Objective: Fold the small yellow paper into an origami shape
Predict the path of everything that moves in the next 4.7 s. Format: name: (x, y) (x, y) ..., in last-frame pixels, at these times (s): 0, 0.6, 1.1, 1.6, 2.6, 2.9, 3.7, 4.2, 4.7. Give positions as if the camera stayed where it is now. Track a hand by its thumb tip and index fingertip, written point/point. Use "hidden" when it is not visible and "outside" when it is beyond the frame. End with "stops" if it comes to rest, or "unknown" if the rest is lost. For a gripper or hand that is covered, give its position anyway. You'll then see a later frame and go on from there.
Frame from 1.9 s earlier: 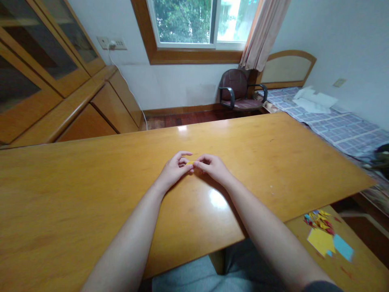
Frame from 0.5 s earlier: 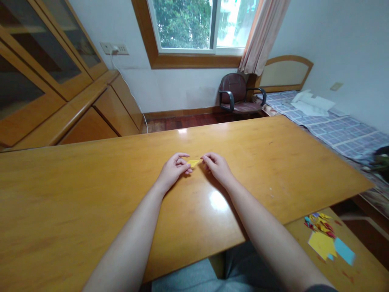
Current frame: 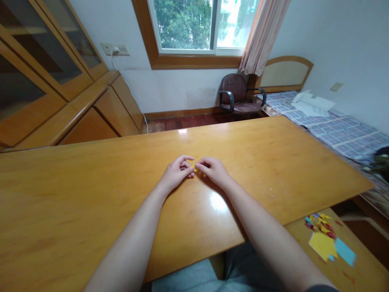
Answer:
left hand: (195, 168)/(193, 162) (193, 164)/(190, 161) (192, 164)/(190, 156) (193, 165)/(191, 160) (192, 165)/(189, 158) (190, 162)/(190, 159) (191, 161)/(189, 160) (194, 167)/(192, 160) (193, 165)/(191, 158)
right hand: (197, 166)/(196, 169) (200, 161)/(199, 165) (202, 164)/(199, 163) (205, 162)/(199, 159) (204, 158)/(204, 154) (202, 158)/(202, 155) (198, 164)/(197, 163) stops

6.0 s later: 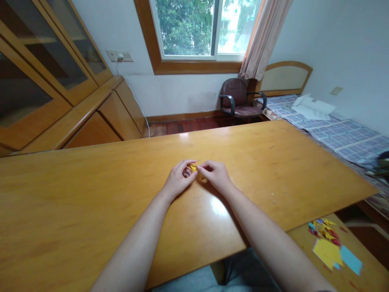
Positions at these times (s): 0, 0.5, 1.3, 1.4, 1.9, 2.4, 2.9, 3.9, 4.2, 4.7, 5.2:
small yellow origami paper: (194, 168) (195, 167) (195, 170) (195, 170) (196, 172) (196, 172) (196, 173) (196, 176) (195, 176) (195, 176) (195, 173)
left hand: (196, 173)/(196, 164) (192, 172)/(193, 161) (192, 169)/(192, 161) (193, 170)/(192, 160) (193, 169)/(191, 161) (193, 169)/(192, 171) (194, 172)/(194, 174) (193, 174)/(193, 177) (194, 173)/(193, 177) (193, 173)/(193, 176) (192, 171)/(192, 174)

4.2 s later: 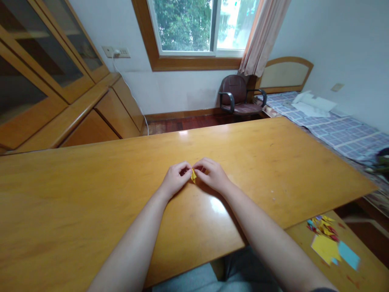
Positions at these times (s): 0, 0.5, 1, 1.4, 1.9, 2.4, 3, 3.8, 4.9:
small yellow origami paper: (193, 174) (193, 174) (194, 171) (194, 170) (192, 166) (193, 166) (194, 165) (195, 167) (194, 170)
left hand: (192, 171)/(192, 175) (191, 171)/(191, 174) (190, 169)/(191, 172) (192, 169)/(192, 172) (188, 165)/(188, 167) (189, 165)/(189, 166) (192, 166)/(191, 166) (193, 169)/(193, 169) (192, 169)/(193, 171)
right hand: (197, 171)/(194, 171) (198, 171)/(196, 171) (200, 169)/(197, 169) (198, 167)/(197, 169) (200, 166)/(199, 168) (201, 165)/(200, 164) (200, 165)/(200, 164) (200, 167)/(198, 167) (197, 169)/(195, 169)

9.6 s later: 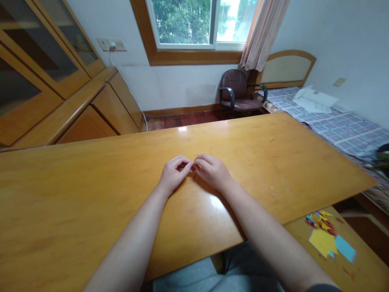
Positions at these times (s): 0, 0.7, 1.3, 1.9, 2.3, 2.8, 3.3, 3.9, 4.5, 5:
small yellow origami paper: (194, 165) (194, 166) (193, 166) (193, 165) (195, 166) (195, 166) (196, 163) (193, 157) (195, 158) (197, 159)
right hand: (196, 166)/(194, 169) (196, 166)/(194, 169) (196, 166)/(195, 168) (198, 165)/(195, 166) (198, 164)/(196, 166) (199, 164)/(197, 165) (201, 163)/(197, 163) (205, 158)/(203, 158) (197, 163)/(198, 155) (200, 160)/(198, 156)

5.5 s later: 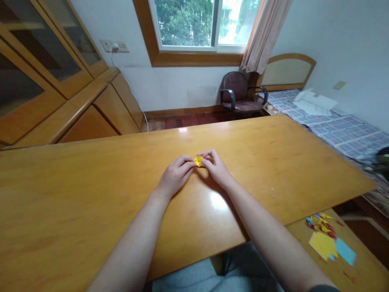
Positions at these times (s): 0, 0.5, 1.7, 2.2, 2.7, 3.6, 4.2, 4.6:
left hand: (193, 168)/(198, 166) (191, 166)/(195, 165) (191, 167)/(193, 164) (190, 164)/(189, 162) (190, 165)/(192, 158) (192, 165)/(192, 160) stops
right hand: (201, 160)/(205, 158) (202, 160)/(205, 158) (199, 166)/(196, 159) (196, 170)/(195, 157) (196, 168)/(196, 158) (196, 169)/(195, 157) (199, 165)/(195, 163) (198, 165)/(194, 163)

